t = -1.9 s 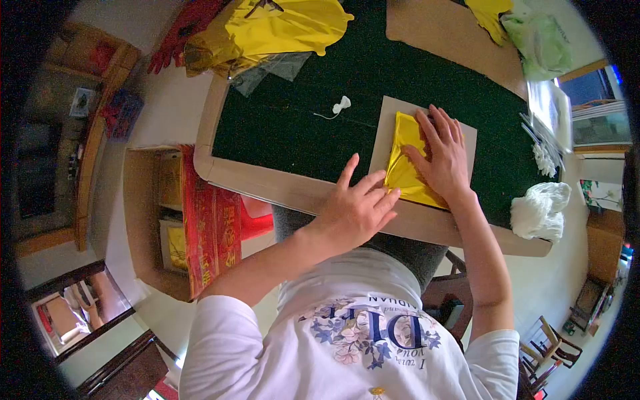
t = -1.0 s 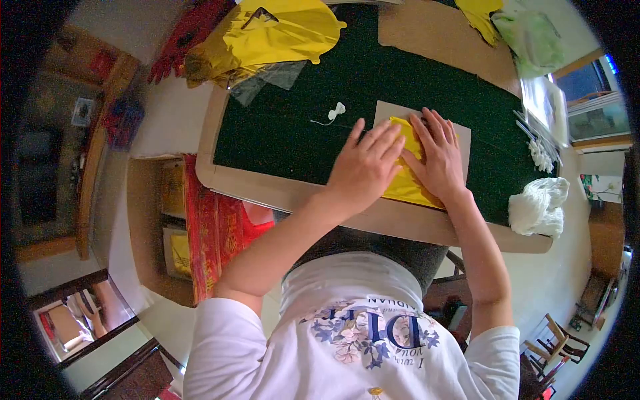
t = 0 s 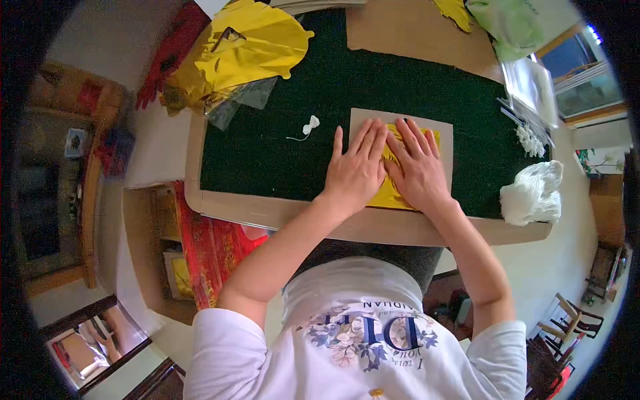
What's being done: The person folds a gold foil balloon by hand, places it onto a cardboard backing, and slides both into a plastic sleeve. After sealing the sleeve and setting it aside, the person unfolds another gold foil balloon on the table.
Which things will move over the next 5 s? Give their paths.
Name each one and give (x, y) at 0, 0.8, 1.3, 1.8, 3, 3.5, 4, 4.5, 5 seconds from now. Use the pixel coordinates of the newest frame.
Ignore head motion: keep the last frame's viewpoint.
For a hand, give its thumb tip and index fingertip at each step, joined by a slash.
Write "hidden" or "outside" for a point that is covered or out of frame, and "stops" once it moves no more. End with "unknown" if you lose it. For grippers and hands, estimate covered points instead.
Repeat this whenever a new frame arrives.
folded gold foil balloon: (388, 168) (388, 165) (391, 167) (397, 165) (400, 169) stops
small white ribbon bundle: (311, 125) (311, 125) (311, 125) (311, 125) (442, 162) hidden hidden hidden hidden
right hand: (389, 162)/(388, 131) (392, 157)/(401, 122) (404, 161)/(404, 130) (384, 203)/(380, 200) (447, 159)/(449, 151) (443, 158)/(439, 149) (447, 159)/(439, 145) (452, 165)/(447, 148) (460, 174)/(461, 162)

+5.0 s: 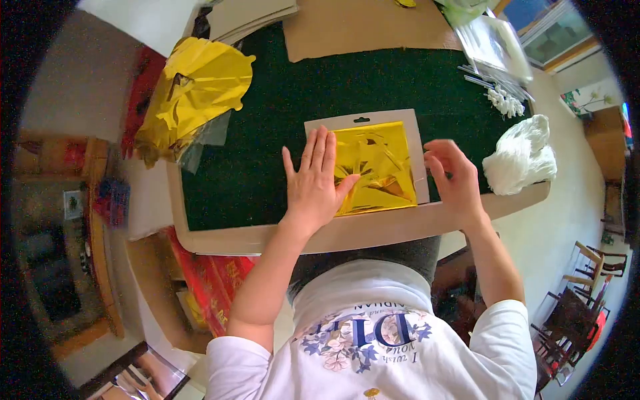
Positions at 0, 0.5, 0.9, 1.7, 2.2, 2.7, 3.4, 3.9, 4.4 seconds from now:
clear plastic sleeve: hidden hidden hidden hidden hidden hidden hidden (482, 46) (419, 68)
right hand: (429, 160)/(427, 147) (424, 163)/(420, 152) (428, 158)/(420, 145) (438, 190)/(417, 179) (436, 195)/(418, 187) (428, 218)/(414, 202) (419, 138)/(411, 123) (482, 54)/(488, 56) (434, 80)/(436, 72)

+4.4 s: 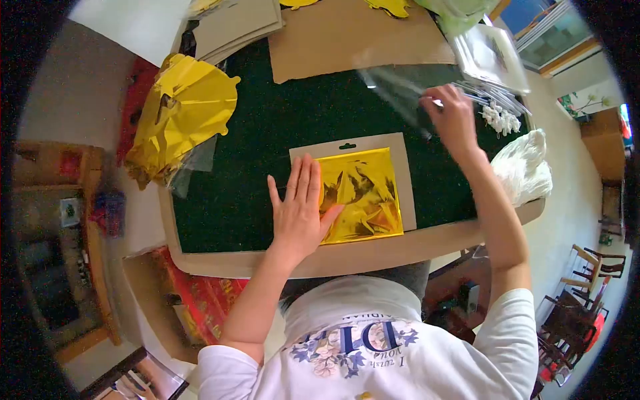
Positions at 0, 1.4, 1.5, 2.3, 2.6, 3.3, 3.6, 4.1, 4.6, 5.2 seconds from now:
clear plastic sleeve: (410, 88) (388, 81) (388, 81) (381, 81) (370, 90) (347, 105) (344, 106) (342, 107) (341, 107) (337, 108)
right hand: (425, 101)/(428, 92) (412, 116)/(418, 110) (413, 116)/(417, 110) (406, 111)/(406, 105) (403, 123)/(405, 118) (387, 142)/(389, 139) (380, 139)/(380, 136) (346, 146)/(343, 136) (345, 146)/(344, 139) (324, 153)/(322, 143)

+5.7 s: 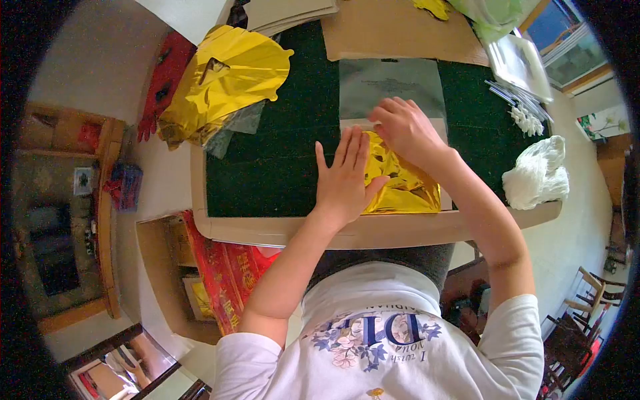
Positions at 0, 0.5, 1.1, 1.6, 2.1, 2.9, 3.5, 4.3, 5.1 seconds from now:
folded gold foil balloon: (398, 174) (394, 172) (399, 172) (400, 163) (385, 166) (385, 166) (385, 166) (375, 147) (368, 144)
cardboard backing with hang slot: (396, 167) (396, 167) (396, 167) (396, 167) (396, 167) (396, 167) (396, 167) (378, 144) (372, 141)
clear plastic sleeve: (391, 87) (391, 91) (391, 91) (390, 90) (389, 91) (387, 126) (382, 145) (381, 138) (374, 138)
left hand: (384, 177)/(363, 134) (378, 169)/(363, 130) (363, 128)/(363, 125) (367, 133)/(366, 128) (339, 113)/(326, 99) (338, 159)/(339, 160) (331, 169)/(325, 161) (398, 231)/(397, 205) (404, 231)/(396, 204)
right hand: (379, 128)/(377, 121) (402, 179)/(399, 154) (403, 179)/(399, 154) (405, 169)/(400, 146) (440, 121)/(442, 114) (443, 159)/(442, 156) (439, 177)/(448, 149) (406, 186)/(407, 176) (399, 174)/(395, 164)

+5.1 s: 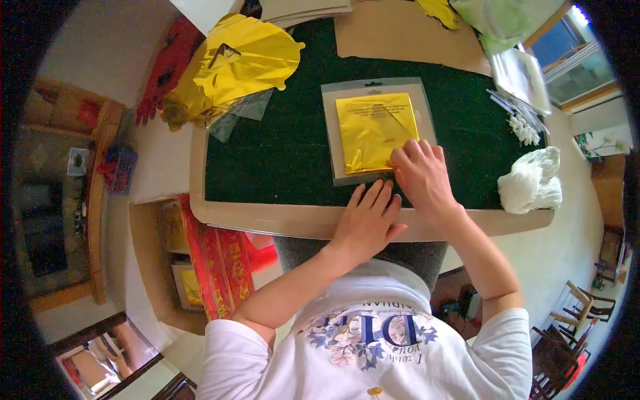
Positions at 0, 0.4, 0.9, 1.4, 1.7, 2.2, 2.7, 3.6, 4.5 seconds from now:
clear plastic sleeve: (379, 132) (378, 131) (382, 130) (383, 131) (382, 143) stops
thin white plastic straw: hidden hidden hidden hidden hidden (488, 102) (479, 114) (424, 182) (419, 142)
left hand: (402, 224)/(396, 198) (404, 222)/(397, 194) (398, 225)/(393, 198) (407, 212)/(407, 183) (411, 218)/(413, 192) (412, 181)/(414, 150) (417, 224)/(419, 196) (418, 222)/(419, 194) (415, 205)/(419, 177)
right hand: (400, 169)/(397, 159) (402, 177)/(400, 164) (379, 163)/(377, 151) (511, 106)/(510, 103) (498, 104)/(498, 101) (494, 105)/(495, 99) (486, 120)/(488, 114) (448, 204)/(440, 195) (441, 172)/(447, 168)

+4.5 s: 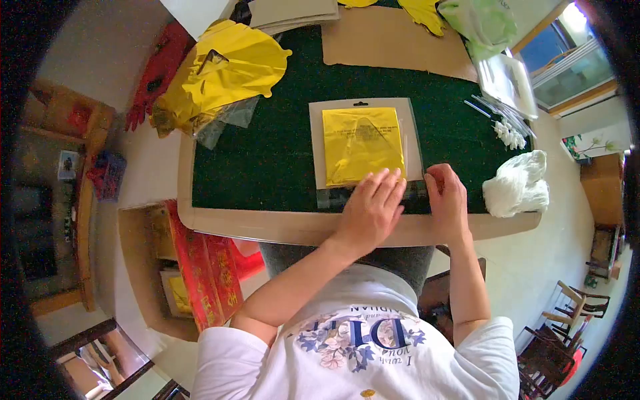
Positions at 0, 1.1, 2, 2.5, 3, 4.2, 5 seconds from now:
left hand: (400, 211)/(403, 184) (417, 185)/(414, 183) (410, 189)/(408, 188) (104, 163)/(109, 157) (148, 141)/(144, 135) (393, 185)/(392, 169) (333, 179)/(328, 174)
right hand: (425, 179)/(431, 174) (419, 166)/(419, 171) (419, 166)/(418, 170) (420, 165)/(420, 171) (426, 166)/(427, 153) (419, 193)/(420, 187) (423, 176)/(425, 171)

